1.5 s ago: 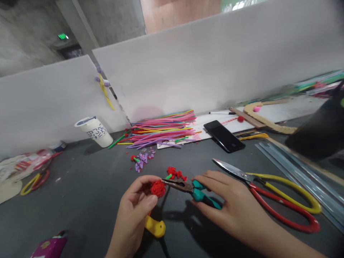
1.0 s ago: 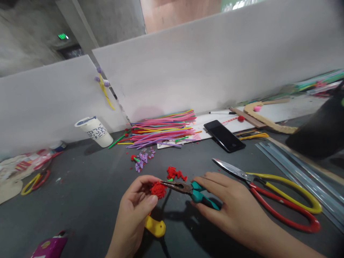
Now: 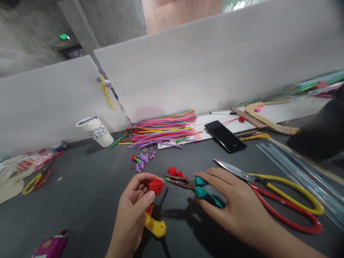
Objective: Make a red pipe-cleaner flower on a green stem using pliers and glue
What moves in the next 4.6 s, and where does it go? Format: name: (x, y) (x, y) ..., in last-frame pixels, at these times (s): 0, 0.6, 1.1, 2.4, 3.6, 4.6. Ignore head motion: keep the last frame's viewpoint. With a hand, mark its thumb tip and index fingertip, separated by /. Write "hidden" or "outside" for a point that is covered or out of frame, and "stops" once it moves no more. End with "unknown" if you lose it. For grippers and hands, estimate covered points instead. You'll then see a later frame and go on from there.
red pipe-cleaner flower with green stem: (156, 186) (158, 188) (159, 187) (164, 187) (146, 181) (155, 179)
teal-handled needle-nose pliers: (197, 186) (195, 189) (194, 189) (196, 176) (195, 221) (197, 218)
left hand: (156, 188)/(155, 179) (157, 187)/(156, 179) (162, 192)/(158, 181) (169, 196)/(161, 178) (144, 190)/(130, 184) (158, 192)/(164, 183)
right hand: (202, 192)/(193, 181) (203, 196)/(192, 181) (201, 194)/(191, 182) (194, 186)/(192, 184) (202, 233)/(198, 221) (165, 213)/(154, 157)

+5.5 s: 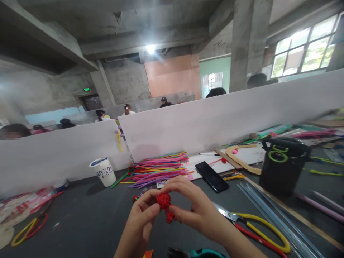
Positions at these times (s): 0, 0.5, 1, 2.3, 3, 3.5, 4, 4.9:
red pipe-cleaner flower with green stem: (163, 200) (162, 201) (165, 201) (164, 208) (164, 208) (164, 204) (164, 205) (163, 201)
left hand: (160, 204)/(162, 195) (162, 207)/(159, 195) (162, 208)/(169, 192) (163, 206)/(165, 199) (161, 205)/(163, 196) (164, 204)/(164, 197) (165, 210)/(167, 199) (162, 207)/(163, 193)
right hand: (169, 207)/(160, 194) (173, 203)/(169, 207) (174, 200)/(170, 205) (175, 206)/(172, 214) (175, 203)/(173, 209) (173, 204)/(170, 209) (175, 205)/(172, 211) (174, 196)/(172, 200)

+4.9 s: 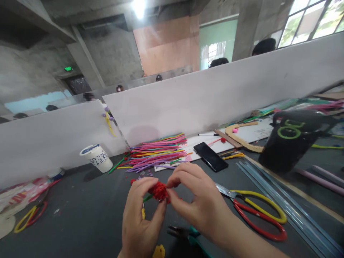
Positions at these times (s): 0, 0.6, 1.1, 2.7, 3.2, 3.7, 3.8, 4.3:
red pipe-cleaner flower with green stem: (160, 191) (161, 188) (149, 187) (112, 233) (111, 245) (112, 243) (111, 244) (110, 239)
teal-handled needle-nose pliers: hidden hidden hidden (172, 221) (173, 223) (174, 225) (173, 225) (166, 223)
left hand: (159, 196)/(159, 183) (166, 199)/(160, 181) (147, 187)/(149, 178) (106, 249)/(113, 220) outside/(114, 228) (118, 251)/(111, 232) (117, 251)/(110, 232) (117, 243)/(114, 223)
right hand: (172, 186)/(170, 191) (167, 193)/(162, 188) (184, 212)/(183, 202) (188, 221)/(164, 203) unknown

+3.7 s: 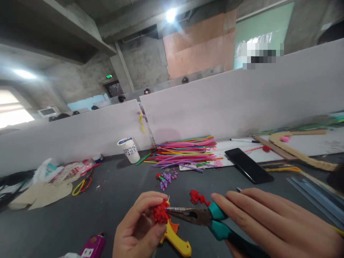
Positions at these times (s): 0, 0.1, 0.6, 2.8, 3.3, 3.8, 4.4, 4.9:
red pipe-cleaner flower with green stem: (161, 212) (160, 212) (158, 209) hidden (156, 211) (154, 209) (155, 209) (156, 205)
teal-handled needle-nose pliers: (212, 219) (212, 219) (205, 214) (209, 214) (207, 206) (206, 214) (204, 215) hidden
left hand: (167, 219)/(159, 204) (167, 219)/(158, 203) (165, 213)/(158, 199) unknown
right hand: (231, 226)/(212, 199) (231, 227)/(211, 201) (223, 220)/(207, 199) (227, 208)/(209, 203) (225, 209)/(205, 188) (224, 215)/(205, 196) (222, 223)/(205, 199) unknown

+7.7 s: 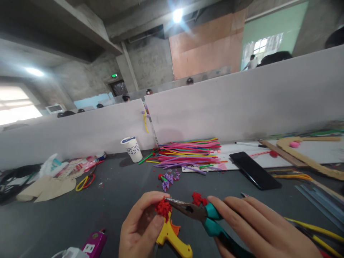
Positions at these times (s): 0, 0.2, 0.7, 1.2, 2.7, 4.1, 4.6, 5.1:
red pipe-cleaner flower with green stem: (163, 208) (160, 207) (162, 208) (161, 207) (165, 209) (166, 192) (167, 193) (167, 198)
teal-handled needle-nose pliers: (214, 213) (215, 213) (214, 218) (212, 217) (212, 211) (215, 205) (214, 205) (212, 208)
left hand: (165, 210)/(160, 200) (161, 211)/(155, 199) (163, 214)/(157, 201) (164, 211)/(161, 199) (164, 207)/(163, 196) (169, 197)/(168, 186) (167, 197)/(171, 187) (167, 196)/(170, 186)

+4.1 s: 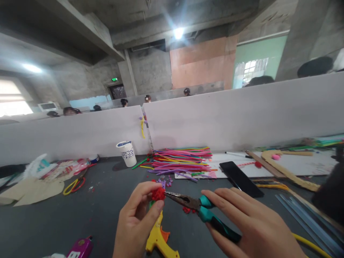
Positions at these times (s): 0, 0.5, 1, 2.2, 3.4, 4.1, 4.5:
red pipe-cleaner flower with green stem: (158, 194) (160, 196) (159, 199) (160, 204) (158, 209) (157, 197) (157, 195)
teal-handled needle-nose pliers: (201, 206) (201, 208) (199, 210) (203, 213) (199, 219) (201, 215) (199, 211)
left hand: (161, 199)/(161, 189) (159, 199)/(164, 190) (159, 197)/(163, 189) (159, 202)/(164, 193) (157, 205)/(163, 196) (158, 199)/(159, 189) (158, 198)/(162, 190)
right hand: (216, 213)/(202, 196) (215, 218)/(200, 199) (210, 220)/(196, 206) (217, 222)/(198, 199) (212, 228)/(200, 220) (215, 226)/(197, 205) (212, 224)/(198, 205)

